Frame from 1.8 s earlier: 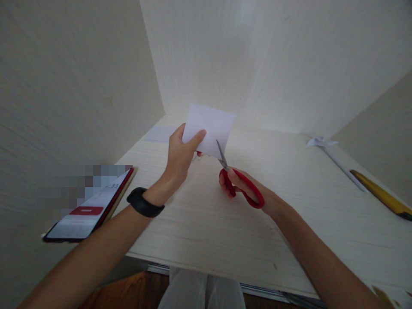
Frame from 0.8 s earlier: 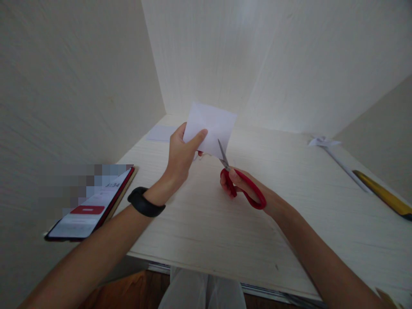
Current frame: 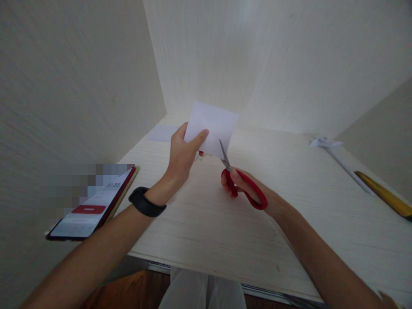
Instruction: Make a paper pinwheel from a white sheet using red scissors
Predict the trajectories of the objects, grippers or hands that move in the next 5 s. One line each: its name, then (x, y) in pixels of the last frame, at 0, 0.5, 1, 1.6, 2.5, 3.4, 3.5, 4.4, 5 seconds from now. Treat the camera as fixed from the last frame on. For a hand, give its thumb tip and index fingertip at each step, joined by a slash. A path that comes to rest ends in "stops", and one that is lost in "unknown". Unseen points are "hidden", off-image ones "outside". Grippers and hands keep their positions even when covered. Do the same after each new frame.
creased white paper square: (212, 129) (211, 128) (212, 128) (212, 129) (211, 129) (212, 129) (211, 130) (218, 129) (252, 96)
red-handled scissors: (235, 177) (235, 177) (235, 177) (235, 176) (234, 177) (236, 175) (236, 175) (239, 174) (290, 229)
left hand: (209, 131)/(204, 132) (209, 132)/(203, 133) (209, 132)/(203, 133) (209, 132)/(203, 134) (209, 131)/(204, 133) (210, 134)/(205, 134) (212, 134)/(206, 134) (221, 146)/(213, 141) (263, 150)/(232, 130)
right hand: (229, 171)/(228, 189) (230, 170)/(227, 189) (232, 170)/(227, 189) (232, 169)/(230, 192) (230, 169)/(232, 192) (232, 166)/(232, 190) (233, 165)/(232, 190) (236, 166)/(234, 188) (294, 224)/(259, 233)

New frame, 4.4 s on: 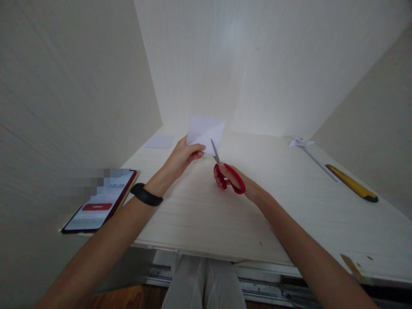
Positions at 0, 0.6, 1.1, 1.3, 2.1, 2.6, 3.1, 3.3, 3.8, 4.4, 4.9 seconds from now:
creased white paper square: (205, 135) (213, 112) hidden hidden hidden hidden hidden hidden hidden hidden hidden
red-handled scissors: (223, 169) (244, 190) (277, 215) hidden hidden hidden hidden hidden hidden hidden hidden
left hand: (208, 148)/(201, 145) (222, 142)/(206, 133) unknown
right hand: (219, 162)/(220, 181) (238, 180)/(231, 202) unknown

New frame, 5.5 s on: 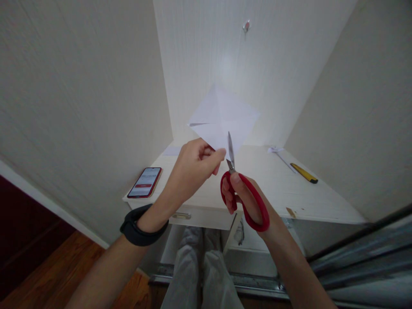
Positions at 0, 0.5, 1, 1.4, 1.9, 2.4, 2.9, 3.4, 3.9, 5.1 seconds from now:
creased white paper square: (223, 121) (229, 118) (229, 121) (230, 121) (231, 120) (231, 121) (231, 121) (233, 123) (232, 123) (228, 128)
left hand: (223, 152)/(215, 165) (223, 153)/(213, 168) (225, 155)/(217, 168) (226, 155)/(217, 167) (226, 156)/(215, 170) (226, 156)/(215, 174) stops
right hand: (228, 172)/(228, 197) (227, 172)/(227, 197) (231, 169)/(227, 195) (233, 168)/(226, 195) (235, 169)/(220, 193) (235, 170)/(222, 195) (232, 172)/(224, 197) (233, 172)/(225, 198) (232, 171)/(223, 197) (231, 175)/(221, 200)

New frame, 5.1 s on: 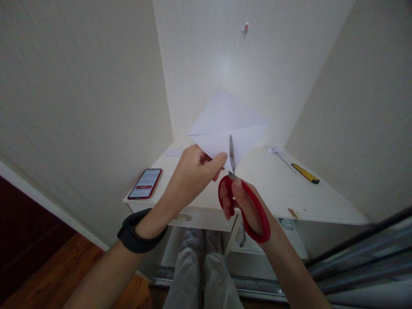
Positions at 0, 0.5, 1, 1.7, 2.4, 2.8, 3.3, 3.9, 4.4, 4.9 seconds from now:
creased white paper square: (228, 130) (229, 129) (232, 130) (231, 132) (230, 135) (230, 136) (233, 139) stops
right hand: (232, 176)/(221, 202) (233, 177)/(220, 202) (232, 174)/(221, 201) (231, 176)/(218, 202) (230, 177)/(218, 198) (229, 178)/(211, 197) (233, 181)/(219, 203) (233, 181)/(223, 205) (235, 180)/(213, 198) (233, 183)/(215, 199)

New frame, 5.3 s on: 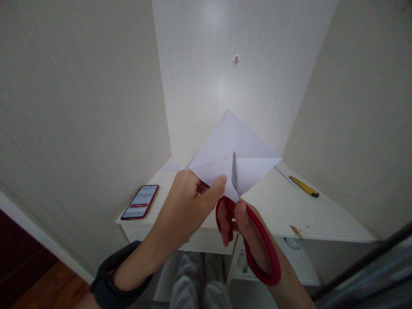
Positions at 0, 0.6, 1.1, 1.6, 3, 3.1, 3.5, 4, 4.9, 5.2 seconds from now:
creased white paper square: (233, 156) (234, 156) (235, 158) (236, 159) (235, 165) (236, 166) (237, 166) (229, 170) (231, 167) (232, 168)
red-handled scissors: (240, 211) (241, 213) (240, 214) (241, 215) (241, 223) (241, 224) stops
left hand: (222, 177)/(210, 199) (223, 177)/(210, 199) (223, 183)/(221, 225) (223, 183)/(212, 212) (222, 182)/(208, 202) (222, 183)/(208, 203) (222, 180)/(207, 202) (220, 174)/(207, 201) (219, 175)/(209, 206) (219, 175)/(208, 206)
right hand: (234, 199)/(214, 220) (236, 204)/(214, 224) (237, 207)/(218, 228) (235, 210)/(218, 233) (238, 217)/(214, 232) (241, 216)/(215, 232) (240, 220)/(220, 238) (241, 225)/(215, 234) (242, 221)/(214, 235) (241, 223)/(215, 238)

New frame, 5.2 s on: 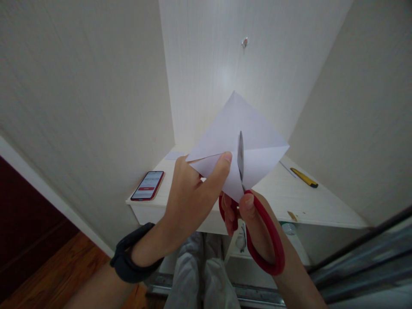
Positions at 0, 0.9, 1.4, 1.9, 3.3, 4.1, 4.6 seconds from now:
creased white paper square: (238, 149) (237, 148) (237, 149) (238, 150) (234, 163) (242, 146) (242, 145)
red-handled scissors: (245, 200) (246, 199) (245, 199) (247, 199) (284, 197) (291, 179) (290, 183)
left hand: (225, 156)/(215, 181) (227, 156)/(217, 182) (227, 156)/(217, 181) (228, 157)/(219, 182) (221, 164)/(208, 187) (231, 179)/(217, 197) (247, 181)/(240, 200)
right hand: (244, 194)/(219, 212) (247, 192)/(215, 207) (247, 193)/(219, 210) (229, 189)/(212, 199) (286, 191)/(250, 201) (251, 173)/(252, 178) (250, 176)/(249, 182)

